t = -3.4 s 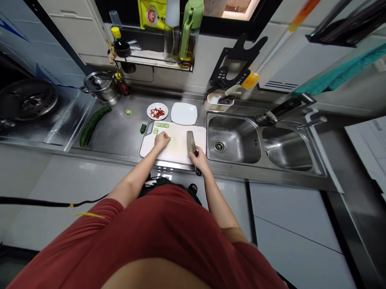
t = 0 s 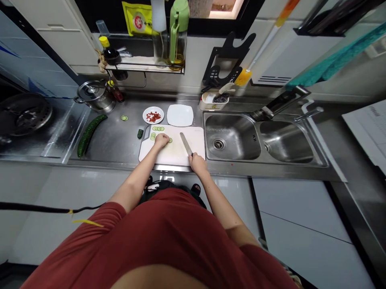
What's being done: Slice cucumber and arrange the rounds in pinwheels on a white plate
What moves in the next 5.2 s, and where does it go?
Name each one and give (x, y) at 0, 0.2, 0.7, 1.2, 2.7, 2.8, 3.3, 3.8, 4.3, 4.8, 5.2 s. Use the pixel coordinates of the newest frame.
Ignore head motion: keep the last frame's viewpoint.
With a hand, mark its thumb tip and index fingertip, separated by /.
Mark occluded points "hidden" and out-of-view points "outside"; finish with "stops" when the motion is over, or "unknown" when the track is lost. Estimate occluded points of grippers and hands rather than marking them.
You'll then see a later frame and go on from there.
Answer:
kitchen knife with black handle: (188, 148) (186, 147) (181, 152) (180, 152) (180, 151) (180, 152) (180, 152) (182, 153) (179, 151) (179, 150) (181, 153)

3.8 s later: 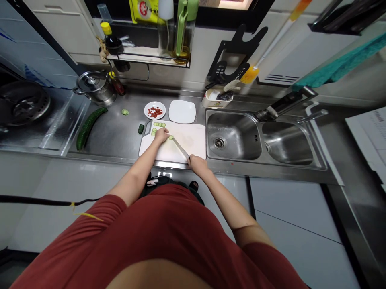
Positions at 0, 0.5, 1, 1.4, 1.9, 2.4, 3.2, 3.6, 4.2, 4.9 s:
kitchen knife with black handle: (183, 150) (180, 148) (180, 147) (182, 150) (182, 152) (190, 146) stops
cucumber slice: (171, 137) (170, 138) (170, 137) (170, 138) (171, 137) (171, 138) (157, 137) (152, 135) hidden hidden
left hand: (169, 136)/(168, 133) (169, 136)/(168, 133) (169, 136)/(168, 133) (169, 136)/(168, 133) (171, 138)/(171, 135) (171, 140)/(171, 137) (156, 138)/(155, 134) (149, 137)/(149, 133) (156, 132)/(157, 128) (162, 126)/(163, 124)

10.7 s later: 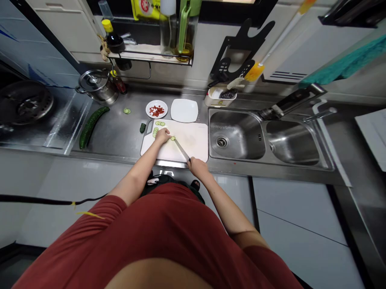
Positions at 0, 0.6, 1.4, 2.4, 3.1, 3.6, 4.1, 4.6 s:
kitchen knife with black handle: (183, 152) (181, 149) (183, 152) (195, 146) stops
cucumber slice: (173, 139) (172, 138) (173, 138) (174, 138) (156, 137) (155, 137) (154, 136) hidden
left hand: (171, 137)/(169, 134) (171, 137)/(169, 134) (170, 137)/(170, 135) (173, 139)/(173, 137) (157, 138)/(156, 136) (152, 138)/(153, 136) (151, 138)/(153, 137) (160, 128)/(160, 124)
right hand: (188, 161)/(191, 162) (186, 158)/(189, 159) (189, 163)/(192, 163) (197, 155)/(201, 158) stops

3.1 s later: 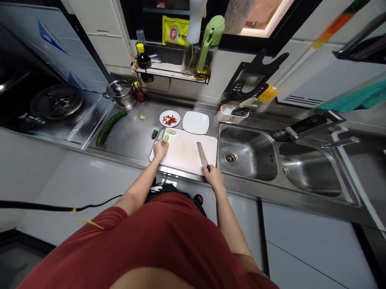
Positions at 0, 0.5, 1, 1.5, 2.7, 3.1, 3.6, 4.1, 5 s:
kitchen knife with black handle: (203, 157) (202, 156) (203, 156) (203, 156) (196, 154) (192, 157) (190, 158) stops
cucumber slice: (174, 133) (174, 133) (174, 133) (174, 133) hidden (181, 144) stops
left hand: (167, 145)/(166, 143) (162, 144)/(163, 143) (161, 144)/(163, 143) (171, 136)/(171, 132) unknown
right hand: (204, 167)/(208, 170) (204, 166)/(208, 170) (204, 166)/(207, 170) (204, 166)/(207, 170) (200, 167)/(203, 169) (196, 168)/(199, 170) (194, 168)/(197, 169) (193, 168)/(196, 170) (192, 166)/(195, 166)

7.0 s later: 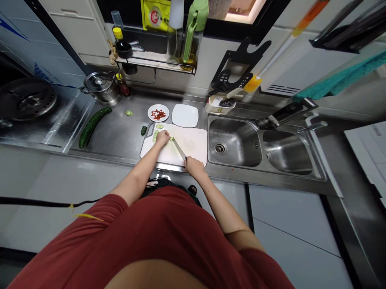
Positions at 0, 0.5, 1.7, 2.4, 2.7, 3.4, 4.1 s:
kitchen knife with black handle: (181, 152) (179, 150) (192, 152) (195, 148) stops
cucumber slice: (172, 139) (171, 139) (172, 139) (155, 140) (155, 142) hidden hidden
left hand: (169, 138)/(169, 136) (170, 138)/(169, 136) (171, 139)/(171, 138) (159, 142)/(158, 142) (153, 142)/(153, 141) (160, 129)/(159, 128) (161, 127)/(160, 126)
right hand: (185, 161)/(188, 161) (184, 159)/(186, 159) (195, 162)/(198, 164) (196, 159)/(199, 161) stops

